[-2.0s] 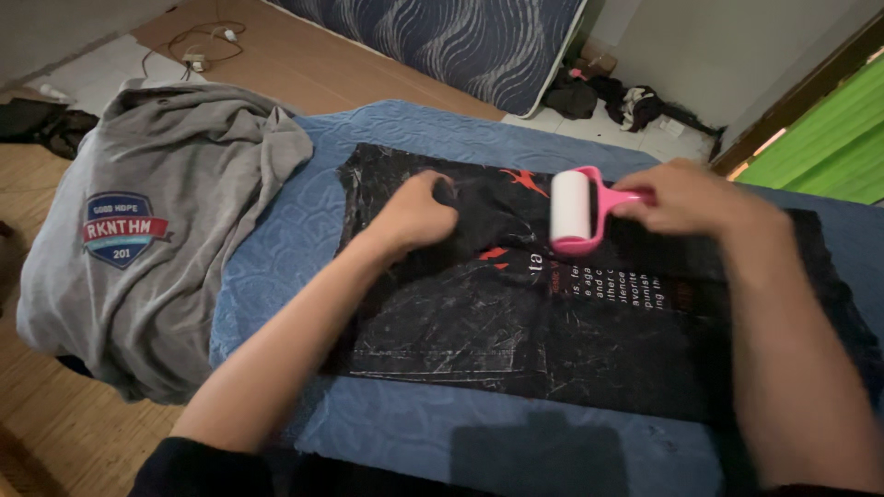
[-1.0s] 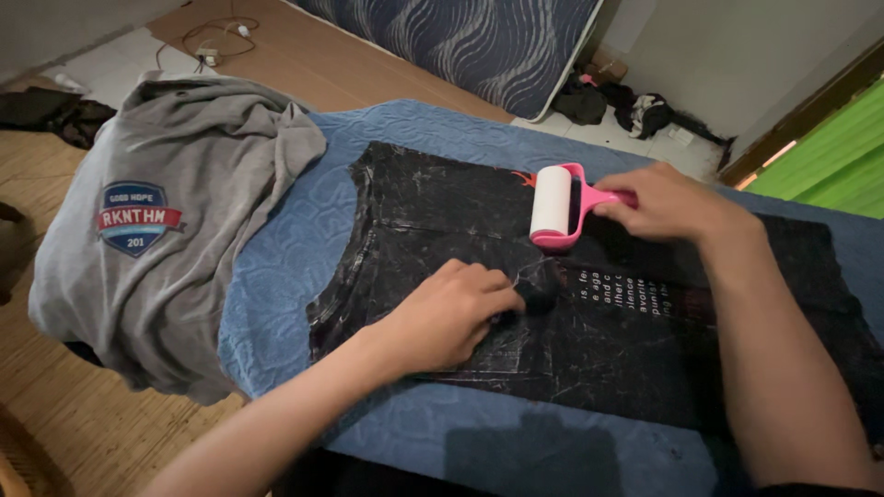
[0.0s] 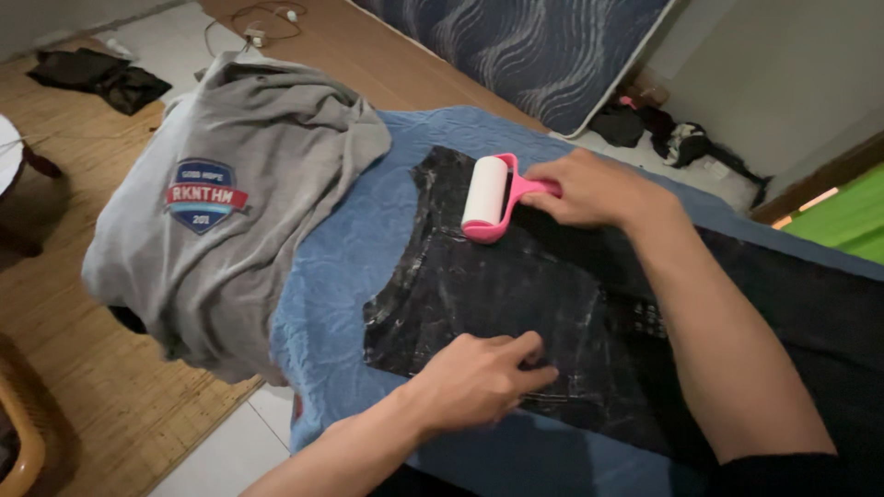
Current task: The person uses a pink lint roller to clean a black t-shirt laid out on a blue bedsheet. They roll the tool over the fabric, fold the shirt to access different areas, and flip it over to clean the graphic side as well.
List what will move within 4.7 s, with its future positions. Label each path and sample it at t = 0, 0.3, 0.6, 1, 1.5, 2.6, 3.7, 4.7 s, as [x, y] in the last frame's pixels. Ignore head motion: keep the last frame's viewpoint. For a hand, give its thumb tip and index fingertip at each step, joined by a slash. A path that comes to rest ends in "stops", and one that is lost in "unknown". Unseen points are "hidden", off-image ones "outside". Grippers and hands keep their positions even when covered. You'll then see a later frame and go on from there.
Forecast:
pink lint roller: [508, 193] [472, 184] [512, 198] [577, 220] [656, 247] [712, 250] [772, 281] [803, 278]
left hand: [517, 399]/[553, 374] [516, 405]/[549, 379] [531, 419]/[534, 378] [526, 266]/[536, 251] [536, 261]/[524, 195] [616, 301]/[614, 221] [669, 309]/[674, 300] [673, 328]/[685, 323]
right hand: [526, 201]/[527, 184] [490, 191]/[493, 175] [531, 211]/[532, 198] [596, 237]/[596, 222] [677, 263]/[675, 240] [713, 265]/[720, 289] [774, 301]/[782, 310] [808, 293]/[810, 306]

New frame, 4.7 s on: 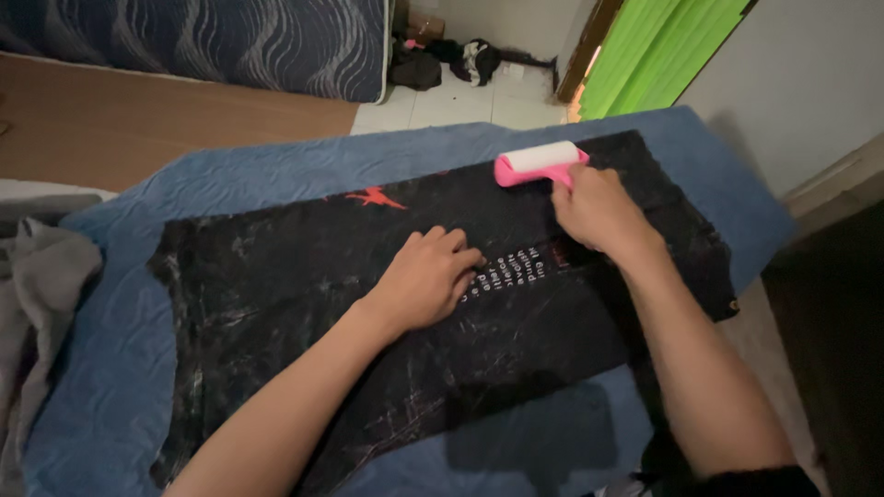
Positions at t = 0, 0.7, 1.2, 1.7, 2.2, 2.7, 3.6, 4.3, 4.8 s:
pink lint roller: [550, 170] [616, 216] [665, 201] [614, 142] [688, 204] [768, 178] [643, 141] [695, 193] [704, 226]
left hand: [469, 279]/[476, 268] [516, 259]/[516, 236] [573, 251]/[579, 236] [567, 253]/[583, 229] [579, 246]/[585, 219] [645, 216]/[639, 214] [584, 226]/[564, 168] [578, 220]/[575, 193] [565, 285]/[575, 241]
right hand: [557, 182]/[568, 189] [636, 237]/[637, 230] [674, 215]/[682, 213] [621, 159]/[624, 150] [712, 222]/[713, 216] [781, 193]/[779, 206] [650, 156]/[659, 160] [720, 213]/[712, 197] [758, 233]/[714, 210]

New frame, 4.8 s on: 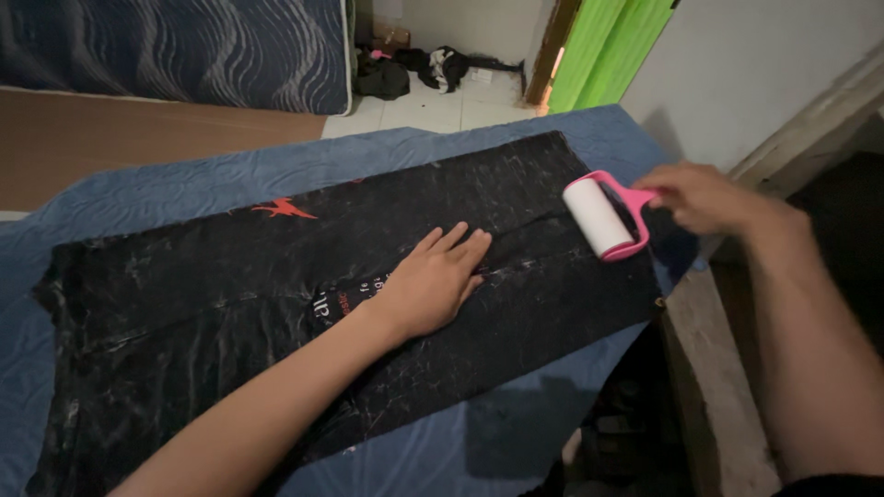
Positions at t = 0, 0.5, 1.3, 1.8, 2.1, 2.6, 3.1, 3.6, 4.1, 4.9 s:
pink lint roller: [622, 208] [560, 218] [454, 254] [390, 281] [376, 283] [398, 239] [406, 241] stops
black printed t-shirt: [366, 298] [366, 298] [366, 298] [366, 298] [366, 298] [366, 310] [365, 318] [363, 322] [358, 329] [380, 296]
left hand: [479, 283]/[484, 238] [412, 292]/[411, 267] [365, 319]/[353, 302] [290, 304]/[296, 295] [194, 343]/[213, 332] outside outside outside outside [110, 250]/[98, 235]
right hand: [672, 210]/[631, 192] [595, 210]/[568, 198] [485, 252]/[463, 237] [418, 286]/[405, 268] [408, 284]/[391, 268] [420, 259]/[420, 217] [341, 456]/[322, 433] [333, 421]/[327, 414] [312, 344]/[307, 331] [272, 214]/[266, 209]

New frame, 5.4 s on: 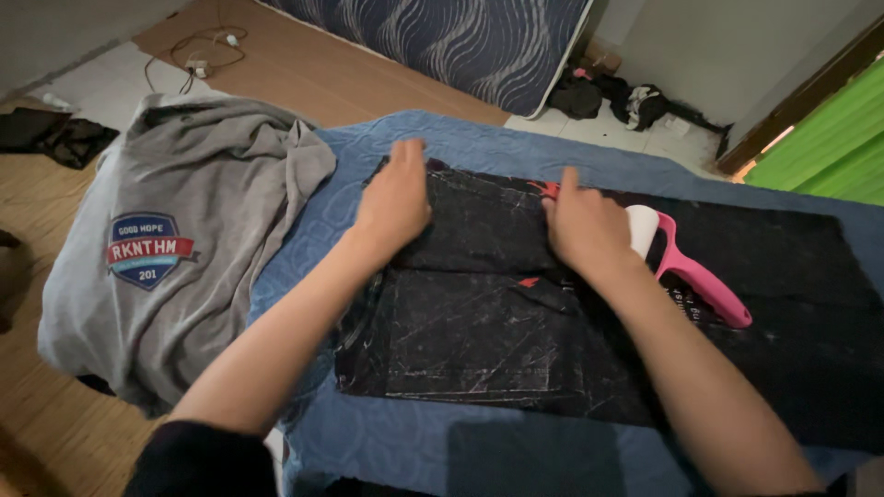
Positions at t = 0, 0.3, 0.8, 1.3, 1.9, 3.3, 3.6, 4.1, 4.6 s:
pink lint roller: [668, 257] [668, 257] [668, 257] [668, 257] [668, 257] [605, 236] [560, 252] [527, 240] [419, 240]
left hand: [418, 187]/[417, 150] [392, 247]/[372, 213] [393, 254]/[382, 214] [386, 268]/[373, 226] [434, 262]/[447, 225] [417, 252]/[390, 236] [419, 273]/[403, 221] [404, 280]/[366, 211] [373, 227]/[366, 199]
right hand: [544, 203]/[571, 189] [546, 275]/[570, 224] [555, 265]/[566, 211] [564, 284]/[557, 221] [510, 281]/[517, 226] [635, 259]/[626, 233] [604, 267]/[578, 241] [568, 237]/[541, 225] [456, 252]/[432, 235]

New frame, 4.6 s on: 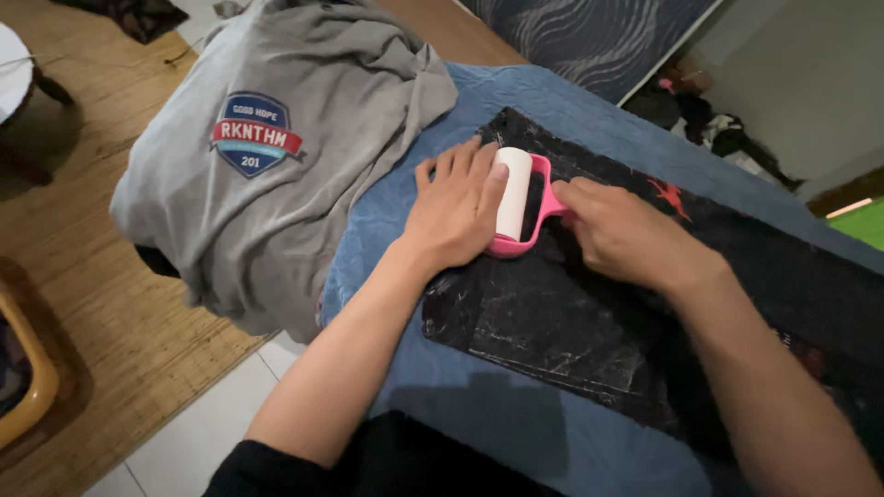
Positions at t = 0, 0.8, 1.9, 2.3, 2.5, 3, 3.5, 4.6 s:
pink lint roller: [536, 203] [581, 219] [714, 283] [669, 253] [624, 232] [600, 215] [701, 268] [576, 204]
left hand: [494, 176]/[488, 146] [579, 153]/[553, 158] [551, 262]/[548, 198] [517, 236]/[508, 179] [503, 236]/[496, 176] [497, 232]/[500, 178] [495, 233]/[499, 178] [475, 216]/[486, 177]
right hand: [574, 225]/[554, 202] [613, 251]/[617, 225] [782, 310]/[738, 264] [709, 266]/[690, 234] [657, 247]/[646, 224] [637, 234]/[618, 202] [743, 288]/[722, 256] [595, 235]/[593, 200]

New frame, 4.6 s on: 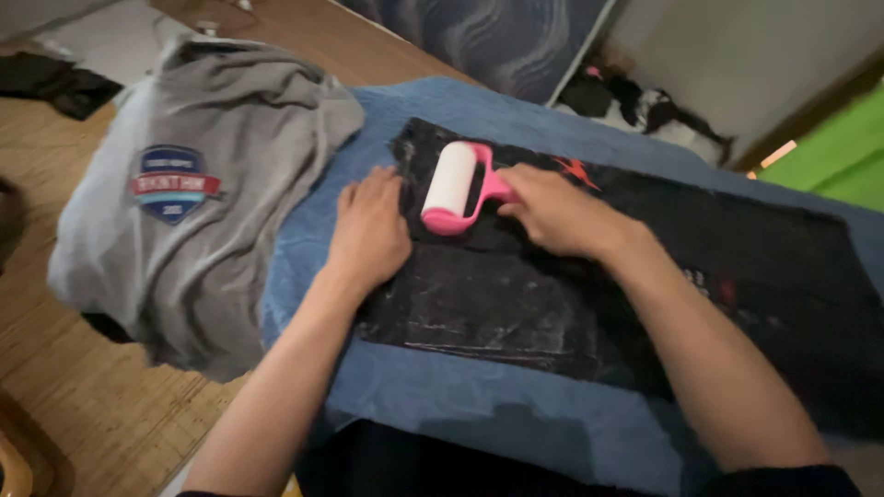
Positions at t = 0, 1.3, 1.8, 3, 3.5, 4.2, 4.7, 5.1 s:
pink lint roller: [477, 186] [673, 264] [650, 257] [543, 212] [558, 217] stops
left hand: [396, 218]/[397, 180] [525, 268]/[547, 246] [517, 267]/[545, 243] [499, 216]/[513, 196] [526, 238]/[545, 208] [709, 387]/[720, 368] [808, 434]/[817, 413] [865, 433]/[865, 424]
right hand: [503, 212]/[494, 181] [702, 286]/[687, 256] [684, 274]/[666, 248] [534, 231]/[553, 233] [581, 247]/[596, 237] [804, 299]/[813, 291] outside outside

